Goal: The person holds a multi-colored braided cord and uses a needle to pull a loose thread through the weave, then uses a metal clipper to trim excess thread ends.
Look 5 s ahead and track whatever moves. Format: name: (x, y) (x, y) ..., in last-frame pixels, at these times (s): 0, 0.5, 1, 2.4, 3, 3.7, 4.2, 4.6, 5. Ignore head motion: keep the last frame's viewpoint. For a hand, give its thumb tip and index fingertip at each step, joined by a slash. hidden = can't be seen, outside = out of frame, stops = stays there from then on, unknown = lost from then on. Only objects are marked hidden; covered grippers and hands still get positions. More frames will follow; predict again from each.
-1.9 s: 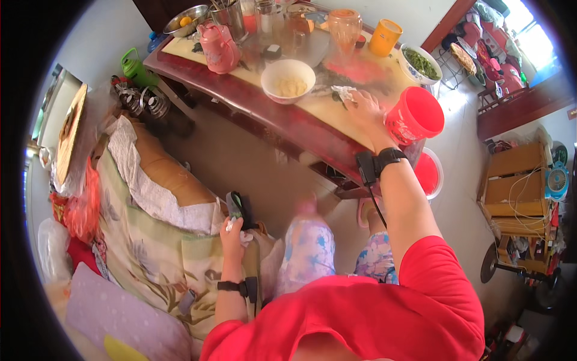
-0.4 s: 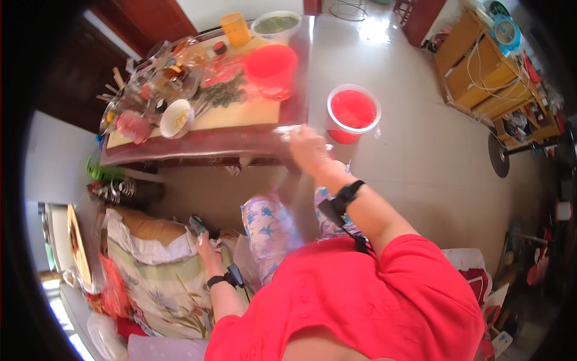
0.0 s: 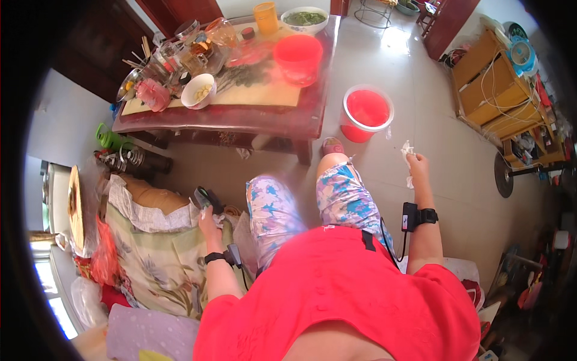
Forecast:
dark gray drawstring pouch: (206, 199) (239, 118) (235, 90) stops
large crumpled white tissue: (408, 152) (342, 131) (323, 115) (72, 176) (71, 175) hidden hidden hidden hidden
small crumpled white tissue: (204, 213) (232, 135) (235, 104) (194, 231) (201, 231) (201, 228) (226, 167) (228, 157) (233, 153)
left hand: (209, 207)/(208, 206) (239, 131)/(235, 128) (243, 102)/(228, 97) (197, 227)/(198, 228) (203, 227)/(205, 228) (205, 226)/(207, 227) (229, 168)/(228, 169) (231, 157)/(226, 158) (237, 152)/(237, 152)
right hand: (408, 155)/(407, 158) (347, 131)/(344, 134) (329, 119)/(335, 127) (77, 183)/(64, 165) (79, 156)/(73, 151) (282, 117)/(282, 113) (292, 118)/(291, 116) (300, 118)/(298, 116) (304, 115)/(304, 114)

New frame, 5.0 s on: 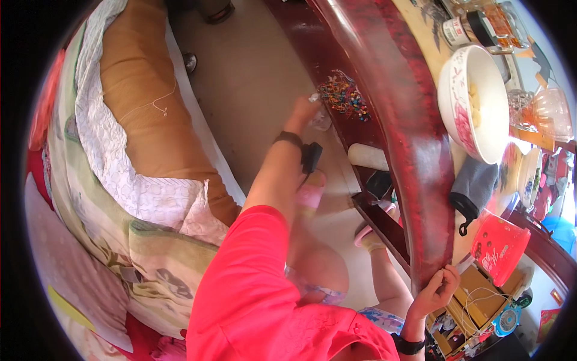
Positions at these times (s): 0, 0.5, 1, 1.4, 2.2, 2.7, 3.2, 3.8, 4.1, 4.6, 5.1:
small crumpled white tissue: (314, 97) (347, 78) (355, 85) hidden hidden (341, 105) (308, 228) outside outside outside outside
multi-colored braided cord: hidden hidden hidden hidden hidden hidden (331, 200) outside outside outside outside
left hand: (320, 104)/(317, 100) (347, 88)/(346, 82) (349, 91)/(352, 82) (359, 115)/(363, 110) (369, 115)/(367, 113) (338, 82)/(342, 82) (319, 188)/(333, 171) outside outside outside outside
right hand: (442, 272)/(442, 272) (442, 273)/(443, 272) (442, 275)/(442, 273) (443, 274)/(443, 272) (443, 274)/(443, 272) (437, 269)/(439, 267) (436, 258)/(438, 258) outside outside outside outside

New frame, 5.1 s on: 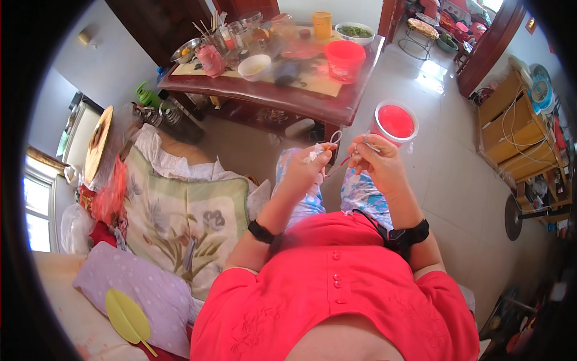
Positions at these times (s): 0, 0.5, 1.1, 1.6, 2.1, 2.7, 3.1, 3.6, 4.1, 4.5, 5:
small crumpled white tissue: (314, 159) (317, 163) (323, 168) (327, 154) (331, 154) (324, 163) (327, 167) (301, 184) (306, 180) stops
multi-colored braided cord: (334, 170) (335, 166) (342, 169) (343, 164) (346, 173) (350, 158) (354, 166) (329, 149) (338, 151) (338, 154) (341, 157)
left hand: (330, 154)/(334, 150) (335, 158)/(336, 150) (339, 166)/(343, 158) (344, 154)/(346, 155) (346, 156)/(346, 158) (335, 149)/(340, 155) (339, 165)/(343, 175) (307, 153)/(310, 157) (313, 156)/(321, 155) (316, 157)/(326, 162) (318, 156)/(327, 157)
right hand: (360, 147)/(356, 140) (356, 152)/(352, 144) (356, 155)/(354, 151) (355, 164)/(354, 161) (356, 164)/(351, 155) (374, 150)/(373, 145) (369, 150)/(368, 144) (373, 151)/(367, 141) (362, 148)/(359, 156) (370, 147)/(369, 156) (374, 145)/(374, 158)

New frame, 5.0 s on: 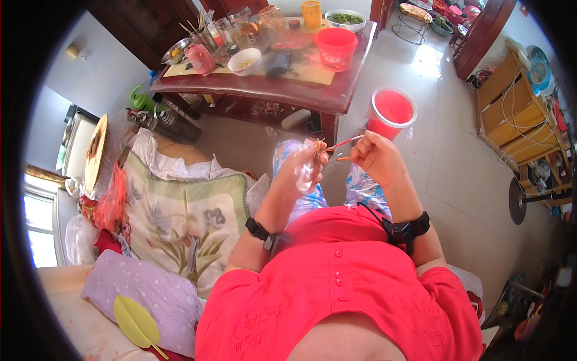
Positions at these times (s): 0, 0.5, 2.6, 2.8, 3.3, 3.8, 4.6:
small crumpled white tissue: (305, 175) (310, 173) (307, 171) (301, 168) (333, 173) (310, 161) (323, 86)
multi-colored braided cord: (336, 146) (344, 155) (348, 134) (343, 134) (339, 138) (363, 129) (377, 151)
left hand: (312, 147)/(322, 147) (322, 150)/(332, 157) (326, 146)/(335, 146) (315, 139)/(323, 141) (346, 151)/(348, 157) (302, 136)/(322, 139) (315, 76)/(305, 70)
right hand: (371, 132)/(372, 145) (369, 133)/(372, 148) (384, 121)/(387, 134) (388, 120)/(393, 134) (350, 146)/(345, 147) (364, 128)/(362, 127) (378, 148)/(376, 151)

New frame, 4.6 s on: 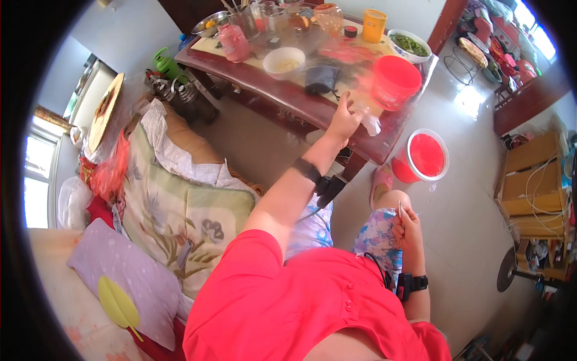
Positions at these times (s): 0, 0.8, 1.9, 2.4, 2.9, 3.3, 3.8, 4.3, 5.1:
small crumpled white tissue: (369, 122) (371, 108) stops
multi-colored braided cord: (400, 212) (294, 153) (225, 159) (222, 160) (210, 170) (207, 173) stops
left hand: (363, 108)/(353, 95) (245, 151)/(243, 147) (218, 164)/(216, 161) (209, 163)/(213, 164) (207, 171)/(208, 169) (205, 175)/(206, 174) stops
right hand: (402, 209)/(399, 211) (300, 160)/(299, 165) (231, 159)/(231, 163) (232, 150)/(234, 155) (305, 120)/(308, 115) (305, 111)/(310, 110) (291, 111)/(294, 107) (303, 102)/(307, 101) (316, 125)/(319, 123)

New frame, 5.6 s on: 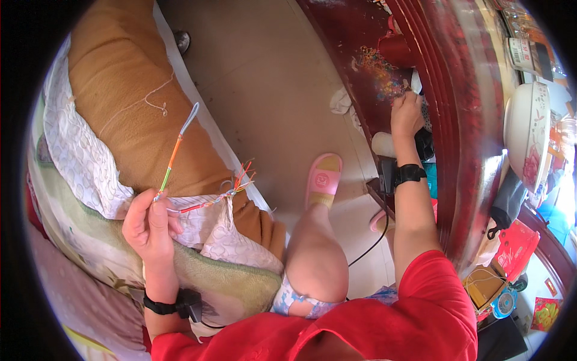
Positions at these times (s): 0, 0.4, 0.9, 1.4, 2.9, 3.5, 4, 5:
multi-colored braided cord: (161, 194) (167, 173) (177, 150) (400, 347) outside outside outside (392, 354)
left hand: (157, 205)/(159, 191) (161, 185)/(163, 171) (175, 162)/(180, 150) (399, 349)/(404, 341) outside/(393, 359) outside outside (386, 359)/(393, 353)
right hand: (400, 99)/(406, 95) (372, 131)/(373, 127) (385, 291)/(389, 290) (395, 353)/(390, 346) outside outside outside/(393, 358) (407, 351)/(407, 349)

